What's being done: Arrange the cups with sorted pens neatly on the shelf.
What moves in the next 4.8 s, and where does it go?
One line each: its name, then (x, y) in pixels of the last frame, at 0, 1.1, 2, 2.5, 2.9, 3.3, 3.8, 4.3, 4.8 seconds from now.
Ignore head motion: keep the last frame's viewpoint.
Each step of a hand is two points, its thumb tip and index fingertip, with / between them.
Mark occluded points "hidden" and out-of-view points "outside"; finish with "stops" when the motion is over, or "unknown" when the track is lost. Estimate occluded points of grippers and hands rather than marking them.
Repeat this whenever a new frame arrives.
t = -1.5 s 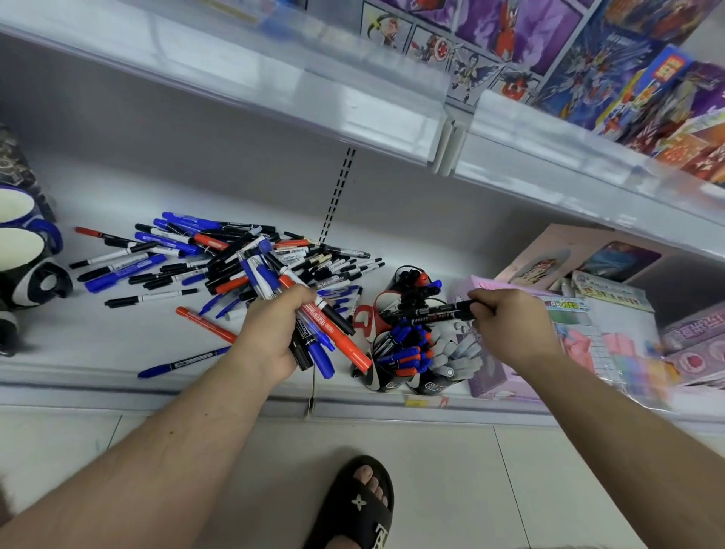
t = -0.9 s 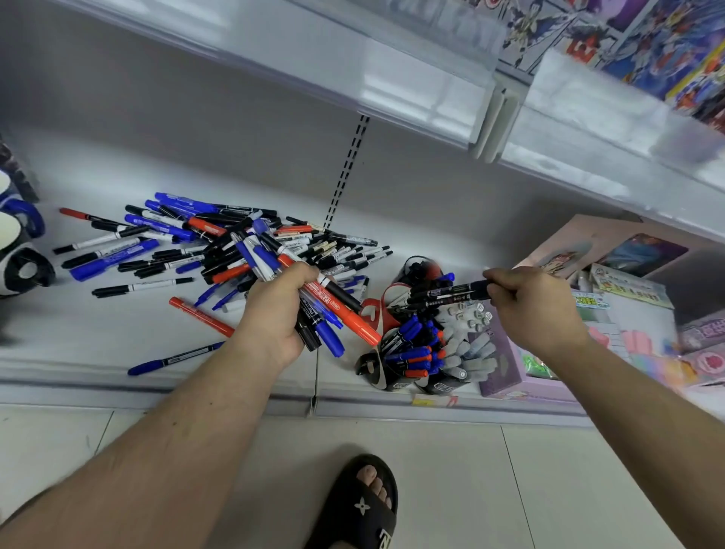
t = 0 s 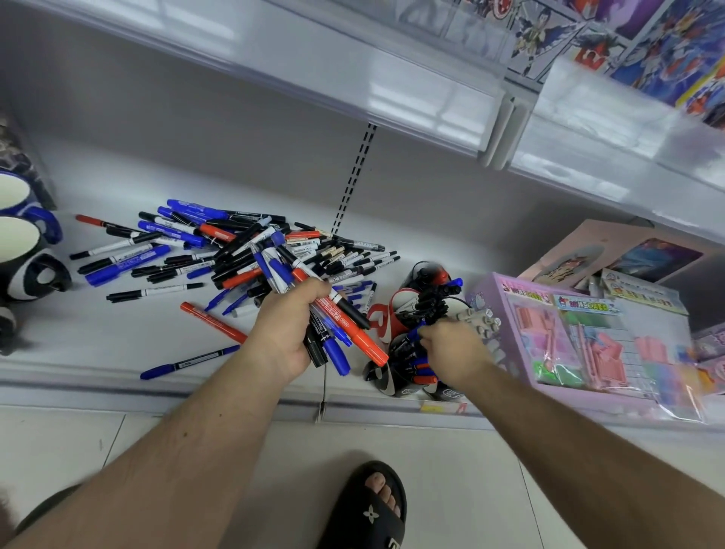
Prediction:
bunch of mostly blue pens: (304, 303) (298, 341) (152, 319) outside outside outside outside outside outside
thick red marker: (343, 320) (346, 400) (159, 369) outside outside outside outside hidden hidden
slim white marker with black ends: hidden (400, 287) (351, 279) (168, 207) outside outside outside outside outside
left hand: (333, 287)/(330, 286) (349, 321)/(349, 325) (238, 307)/(252, 296) outside outside outside outside outside outside
right hand: (434, 339)/(433, 355) (418, 348)/(392, 367) (286, 374)/(319, 401) (158, 289)/(167, 307) outside outside outside outside outside

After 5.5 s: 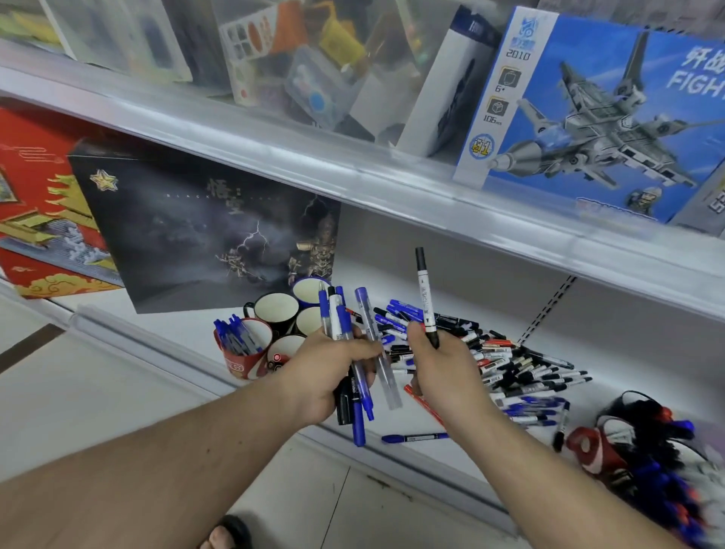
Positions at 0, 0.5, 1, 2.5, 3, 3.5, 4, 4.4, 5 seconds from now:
bunch of mostly blue pens: (346, 357) (477, 365) (624, 424) (599, 421) (608, 415) (616, 390) (609, 385) (571, 364) (594, 377)
slim white marker with black ends: (426, 297) (602, 325) outside outside (707, 434) (671, 378) (682, 376) outside (713, 379)
gray pen with blue tip: (378, 348) (525, 332) outside hidden hidden hidden hidden hidden hidden
blue and clear gel pen: hidden hidden hidden (623, 430) (634, 424) (650, 402) (669, 406) (700, 393) (692, 384)
blue marker with dark barrel: hidden hidden hidden (611, 445) (614, 429) (632, 413) (635, 413) (610, 389) (629, 386)
thick white marker with black cap: (339, 357) (471, 361) (616, 415) (591, 412) (597, 408) (607, 393) (594, 383) (568, 368) (594, 389)
left hand: (383, 352)/(380, 348) (514, 345)/(511, 349) (666, 386)/(652, 411) (632, 406)/(636, 408) (640, 403)/(648, 403) (656, 377)/(664, 387) (639, 369)/(663, 376) (607, 343)/(614, 340) (632, 364)/(641, 354)
right hand: (409, 320)/(413, 358) (581, 365)/(605, 389) outside outside (708, 463)/outside (650, 420)/(649, 457) (663, 421)/(654, 446) (693, 409)/(679, 432) (653, 407)/(651, 426)

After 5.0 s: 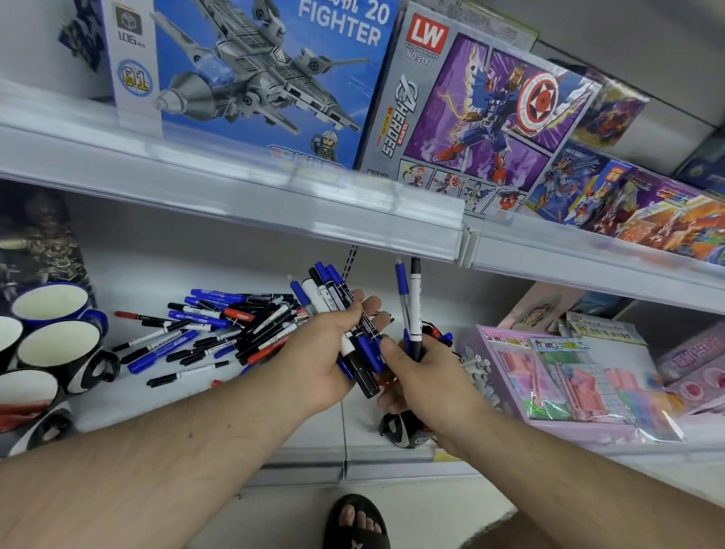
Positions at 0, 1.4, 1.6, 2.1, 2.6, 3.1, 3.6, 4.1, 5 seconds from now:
bunch of mostly blue pens: (340, 326) (336, 348) (333, 349) (326, 349) (328, 347) (337, 339) (326, 315) (341, 325) (344, 315)
slim white marker with black ends: (416, 303) (430, 352) (406, 364) (393, 376) (418, 354) (402, 290) (405, 289) (393, 300) (377, 316)
blue and clear gel pen: (404, 311) hidden hidden (390, 370) (408, 357) (374, 304) (315, 317) (328, 328) (341, 320)
blue marker with dark barrel: (365, 326) (449, 407) hidden hidden hidden hidden hidden hidden hidden
thick white marker with black cap: (341, 337) (337, 354) (334, 355) (327, 355) (329, 354) (340, 346) (333, 318) (348, 329) (348, 316)
slim white marker with black ends: hidden (346, 325) (342, 326) (337, 327) (340, 322) (336, 308) (332, 291) (353, 296) (368, 316)
left hand: (366, 306)/(372, 295) (360, 334)/(367, 336) (358, 334)/(365, 335) (352, 337)/(359, 337) (355, 334)/(364, 335) (367, 299)/(367, 331) (348, 308)/(361, 292) (360, 314)/(380, 302) (362, 296)/(373, 291)
right hand: (381, 339)/(382, 356) (463, 389)/(460, 389) (443, 392)/(447, 400) (407, 384)/(416, 372) (415, 377)/(420, 381) (364, 325)/(378, 353) (365, 329)/(360, 352) (353, 332)/(352, 367) (386, 346)/(385, 364)

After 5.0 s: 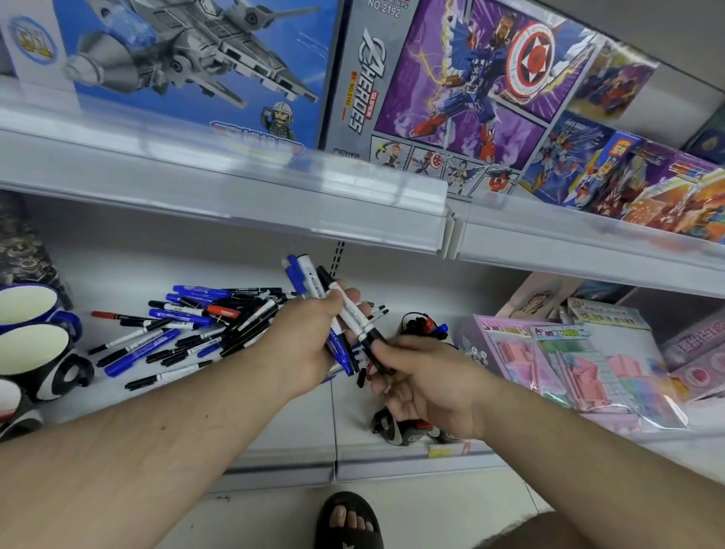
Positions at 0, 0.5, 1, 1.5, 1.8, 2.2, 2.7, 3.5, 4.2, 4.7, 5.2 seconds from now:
bunch of mostly blue pens: (321, 314) (317, 328) (316, 327) (316, 317) (298, 311) (29, 336) outside outside outside hidden hidden
slim white marker with black ends: (356, 315) (440, 330) hidden hidden hidden hidden hidden hidden hidden hidden hidden
blue and clear gel pen: (317, 319) (311, 333) (308, 328) (306, 317) (290, 313) (29, 336) outside outside outside hidden hidden
thick white marker with black cap: (325, 315) (323, 330) (324, 331) (325, 315) (311, 309) (144, 326) (38, 355) hidden hidden hidden hidden
slim white marker with black ends: (347, 315) (440, 337) hidden hidden hidden hidden hidden hidden hidden hidden hidden
left hand: (341, 292)/(352, 286) (338, 323)/(344, 315) (339, 318)/(353, 313) (337, 294)/(356, 283) (319, 284)/(340, 278) (77, 308)/(84, 340) outside outside outside outside (200, 430)/(204, 408)
right hand: (366, 347)/(366, 367) (465, 319)/(468, 332) (413, 344)/(414, 349) (368, 303)/(375, 337) (317, 326)/(310, 352) (207, 332)/(203, 378) (73, 337)/(59, 332) outside (85, 378)/(69, 371) (174, 362)/(160, 357) (261, 410)/(255, 391)

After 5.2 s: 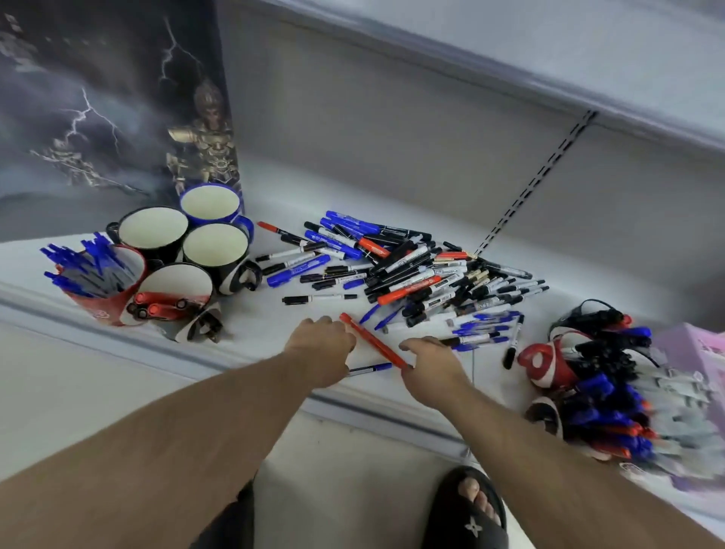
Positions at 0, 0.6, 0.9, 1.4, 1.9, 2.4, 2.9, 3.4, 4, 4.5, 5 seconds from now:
slim red marker: (375, 342) (361, 342) (347, 297) (330, 282) (346, 299) (349, 304) (322, 304) (347, 320) (441, 343) (337, 320) (356, 329)
slim blue marker: (360, 370) (351, 352) (305, 317) hidden hidden hidden hidden hidden hidden hidden hidden
thick blue marker: (298, 271) (298, 271) (298, 271) hidden hidden hidden (303, 350) (352, 368) (451, 530) (380, 473) (410, 512)
bunch of blue, red and black markers: hidden hidden hidden (316, 288) (334, 319) (336, 328) (313, 338) (354, 372) (450, 512) (396, 475) (429, 488)
bunch of white, gray and blue pens: hidden hidden hidden (460, 341) (466, 361) (461, 348) (486, 372) (484, 378) (547, 410) outside outside
gray marker with black cap: hidden hidden hidden hidden hidden hidden hidden hidden (574, 353) (497, 451) (521, 472)
blue and clear gel pen: hidden hidden hidden hidden hidden hidden (502, 400) (496, 417) (559, 469) outside outside
left hand: (347, 364)/(350, 343) (357, 345)/(356, 329) (348, 301)/(337, 291) (348, 308)/(315, 272) (355, 334)/(332, 310) (355, 335)/(337, 319) (337, 342)/(336, 339) (384, 376)/(390, 357) (535, 501)/(544, 510) (410, 362)/(460, 388) (473, 405)/(511, 434)
right hand: (408, 364)/(400, 341) (476, 314)/(505, 325) (464, 305)/(499, 330) (438, 326)/(473, 322) (429, 352)/(478, 357) (454, 362)/(471, 350) (469, 368)/(469, 366) (462, 370)/(460, 365) (498, 379)/(481, 362) (425, 534)/(424, 504) outside/(448, 499)

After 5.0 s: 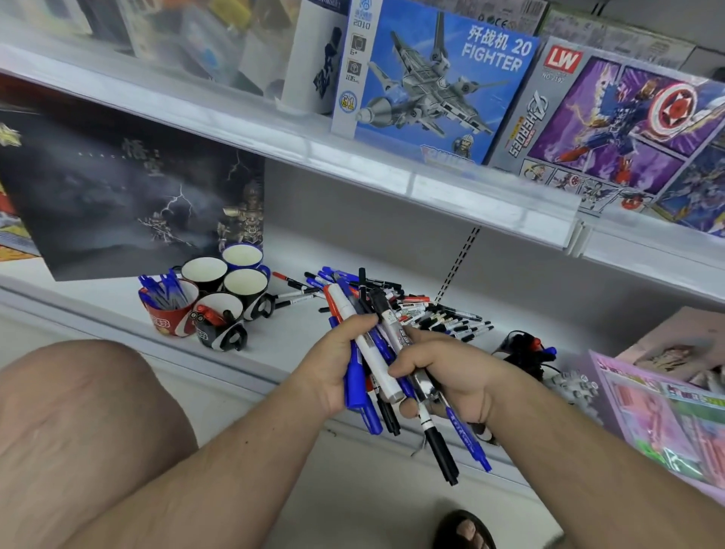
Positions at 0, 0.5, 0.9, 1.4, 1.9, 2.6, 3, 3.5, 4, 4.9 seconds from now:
slim red marker: (336, 311) (313, 306) (361, 326) (382, 333) (386, 326) (349, 311) (283, 288) (139, 199) (126, 202) (207, 187)
thick blue marker: (355, 368) (350, 352) (360, 385) (383, 394) (379, 393) (357, 381) (306, 342) (169, 254) (152, 251) (227, 251)
bunch of blue, red and black markers: (365, 362) (356, 343) (378, 386) (395, 394) (395, 391) (371, 375) (316, 336) (178, 251) (163, 247) (238, 245)
bunch of white, gray and blue pens: (419, 379) (434, 380) (432, 348) hidden hidden hidden hidden hidden hidden hidden
gray marker with black cap: (397, 337) (426, 338) (446, 311) (429, 308) (430, 316) (433, 307) (399, 309) (291, 262) hidden hidden
blue and clear gel pen: (455, 421) (448, 412) (432, 374) (418, 379) (422, 388) (393, 374) (338, 322) (204, 243) (184, 238) (274, 216)
left hand: (384, 323)/(401, 336) (370, 307)/(375, 314) (401, 367)/(401, 369) (425, 363)/(428, 373) (419, 375)/(426, 371) (391, 360)/(390, 350) (337, 320)/(336, 316) (203, 229)/(201, 226) (185, 232)/(179, 232) (265, 227)/(262, 223)
right hand: (385, 377)/(369, 353) (409, 360)/(397, 353) (423, 326)/(424, 309) (406, 324)/(412, 312) (404, 317)/(396, 317) (403, 304)/(403, 304) (383, 304)/(384, 315) (298, 269)/(299, 262) (256, 277)/(256, 270) (276, 241)/(262, 252)

